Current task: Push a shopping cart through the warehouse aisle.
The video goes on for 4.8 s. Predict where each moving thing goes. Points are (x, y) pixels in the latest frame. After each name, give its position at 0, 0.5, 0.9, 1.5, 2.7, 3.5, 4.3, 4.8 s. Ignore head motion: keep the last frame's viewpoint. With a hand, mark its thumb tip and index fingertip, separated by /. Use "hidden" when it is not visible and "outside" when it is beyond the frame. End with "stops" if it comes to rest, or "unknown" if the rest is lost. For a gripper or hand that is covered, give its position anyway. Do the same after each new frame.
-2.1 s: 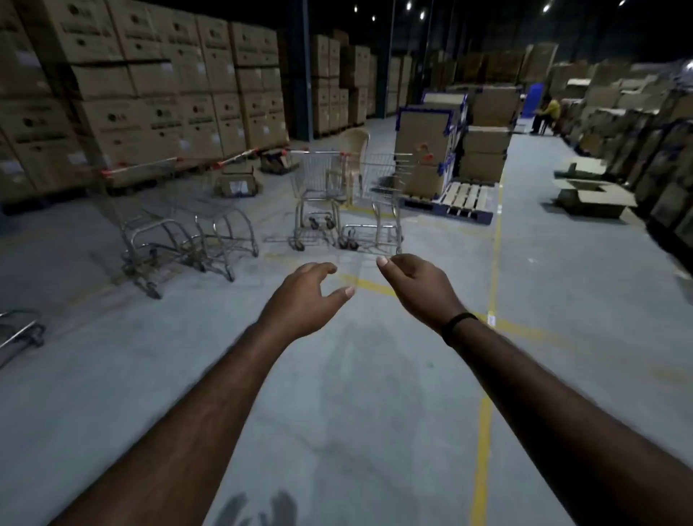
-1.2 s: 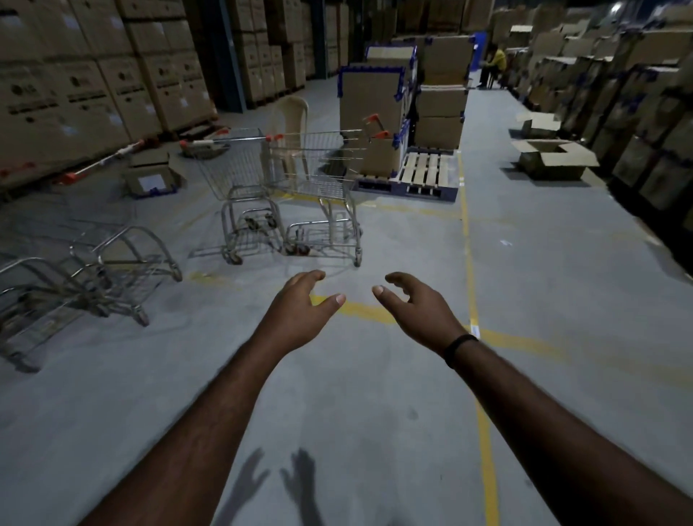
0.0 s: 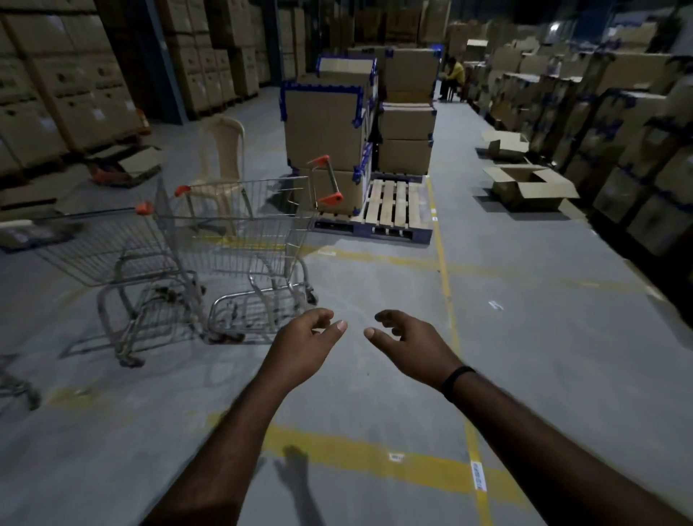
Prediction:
wire shopping cart with orange trim: (247, 239) (247, 239) (247, 239) (245, 239) (245, 244) (267, 274) (276, 322) (250, 381)
left hand: (346, 321)/(336, 319) (353, 218)/(345, 220) (343, 183)/(338, 188) (330, 183)/(325, 188) (342, 176)/(331, 198) (370, 174)/(364, 197) (377, 204)/(375, 220) (364, 231)/(364, 255)
right hand: (365, 328)/(376, 314) (367, 214)/(370, 213) (352, 179)/(355, 180) (330, 179)/(331, 178) (334, 174)/(321, 182) (358, 175)/(342, 188) (368, 190)/(345, 210) (350, 215)/(320, 238)

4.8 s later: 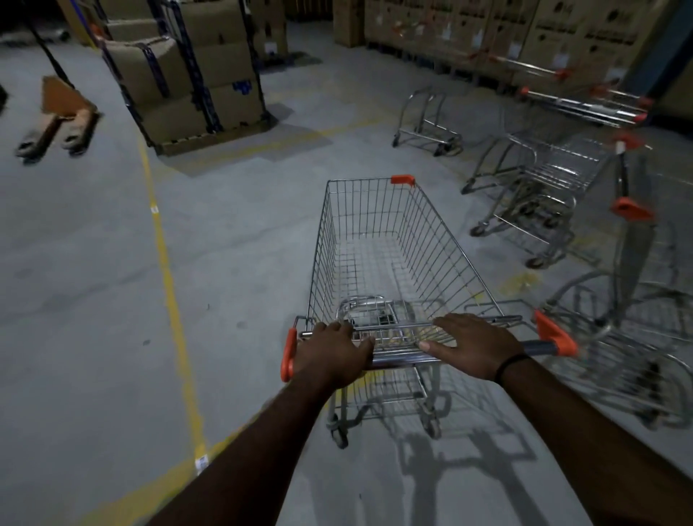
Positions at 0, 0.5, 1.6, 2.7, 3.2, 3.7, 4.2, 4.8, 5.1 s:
wire shopping cart with orange trim: (382, 275) (348, 210) (305, 118) (265, 75) (238, 63) (217, 56) (191, 51) (147, 51) (128, 51)
left hand: (372, 335)/(349, 327) (339, 246)/(324, 249) (306, 140)/(294, 149) (268, 91)/(258, 98) (246, 76)/(238, 84) (225, 66)/(217, 75) (203, 62)/(197, 71) (165, 60)/(161, 70) (145, 59)/(141, 69)
right hand: (422, 344)/(434, 318) (377, 242)/(388, 238) (327, 127)/(332, 137) (284, 86)/(285, 91) (259, 66)/(260, 77) (236, 58)/(236, 69) (212, 55)/(211, 65) (171, 51)/(169, 61) (152, 51)/(149, 61)

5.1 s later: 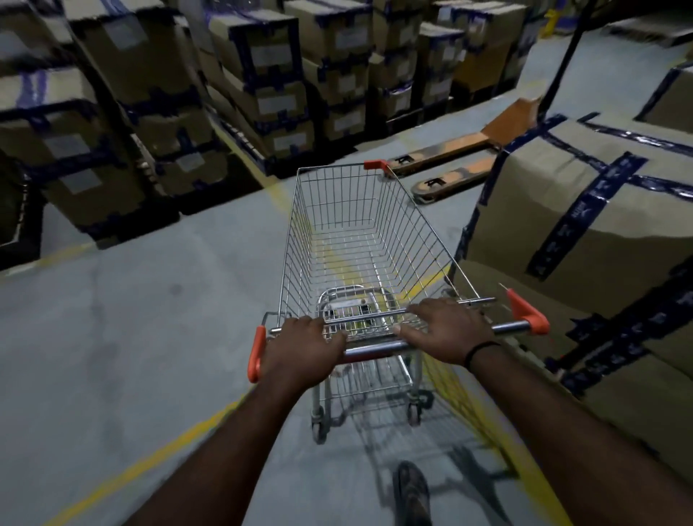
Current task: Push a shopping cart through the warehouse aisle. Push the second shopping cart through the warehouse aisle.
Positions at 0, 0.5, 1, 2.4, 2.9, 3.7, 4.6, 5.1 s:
wire shopping cart with orange trim: (355, 262) (341, 197) (292, 152) (262, 109) (262, 109) hidden hidden hidden
left hand: (342, 329)/(322, 324) (342, 243)/(322, 249) (307, 179)/(293, 194) (264, 118)/(258, 125) (199, 122)/(182, 125) (19, 387)/outside unknown
right hand: (394, 326)/(407, 307) (379, 235)/(384, 228) (335, 166)/(339, 172) (269, 125)/(273, 129) (210, 122)/(203, 125) (14, 313)/outside unknown

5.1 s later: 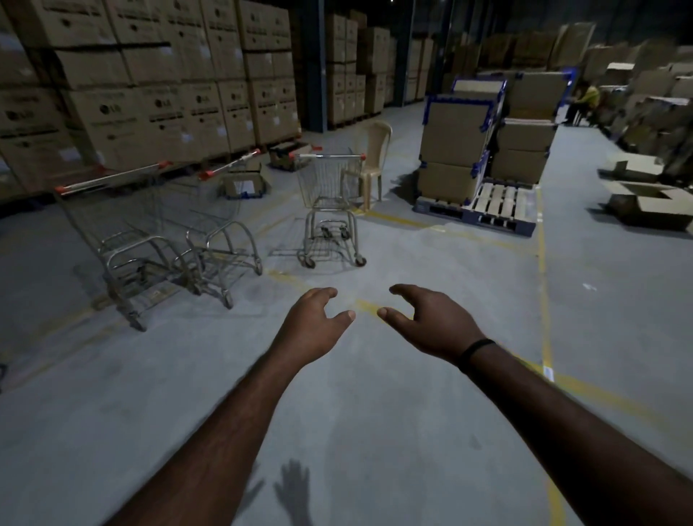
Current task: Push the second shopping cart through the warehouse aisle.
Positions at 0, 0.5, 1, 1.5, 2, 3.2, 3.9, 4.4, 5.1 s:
wire shopping cart with orange trim: (330, 191) (330, 191) (330, 191) (330, 191) (330, 191) (333, 182) (352, 182) (371, 187) (403, 199)
left hand: (352, 309)/(335, 288) (371, 222)/(359, 212) (374, 178)/(360, 173) (349, 151)/(339, 147) (333, 145)/(325, 143) (315, 153)/(313, 157) (320, 153)/(320, 155) (332, 155)/(334, 157) (356, 164)/(359, 166)
right hand: (380, 307)/(390, 285) (388, 216)/(395, 207) (391, 165)/(394, 161) (361, 145)/(364, 142) (339, 140)/(342, 138) (330, 153)/(340, 156) (335, 156)/(347, 160) (347, 159)/(360, 164) (369, 168)/(383, 173)

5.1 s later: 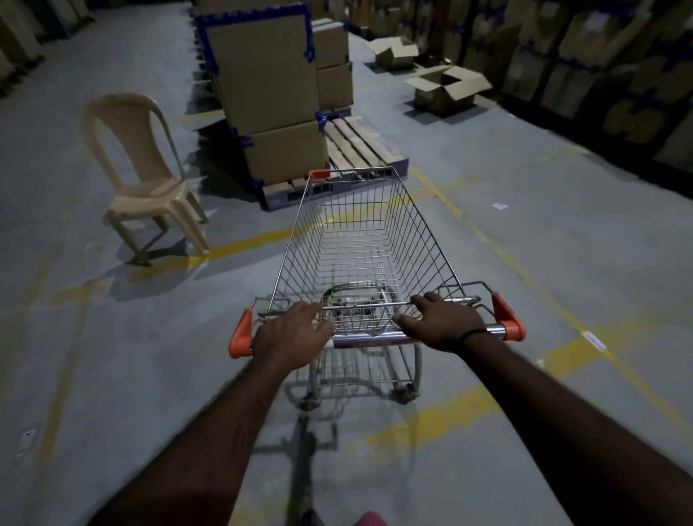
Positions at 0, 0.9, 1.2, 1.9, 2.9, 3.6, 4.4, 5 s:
wire shopping cart with orange trim: (358, 258) (493, 270) (550, 288) outside outside outside hidden hidden
left hand: (332, 315)/(322, 302) (458, 315)/(447, 289) (503, 322)/(495, 296) (635, 404)/(636, 373) outside outside unknown
right hand: (393, 315)/(410, 291) (527, 341)/(550, 332) (572, 362)/(603, 360) outside outside unknown

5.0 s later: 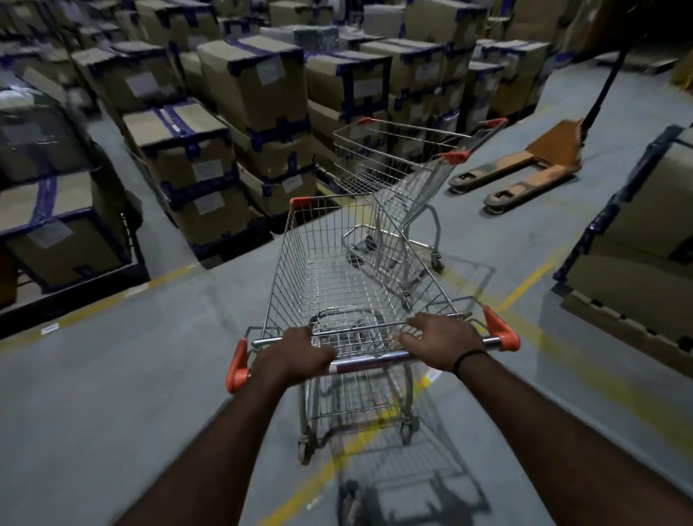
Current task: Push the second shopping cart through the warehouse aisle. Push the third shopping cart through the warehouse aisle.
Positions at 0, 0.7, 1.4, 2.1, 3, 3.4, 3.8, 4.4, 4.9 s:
wire shopping cart with orange trim: (344, 285) (345, 189) (352, 155) (355, 147) hidden hidden hidden hidden hidden
left hand: (338, 348)/(314, 333) (351, 223)/(333, 227) (354, 178)/(347, 195) (336, 167)/(322, 178) outside unknown
right hand: (395, 333)/(408, 322) (391, 212)/(397, 214) (385, 168)/(389, 174) (351, 164)/(348, 164) (304, 489)/(279, 498) unknown

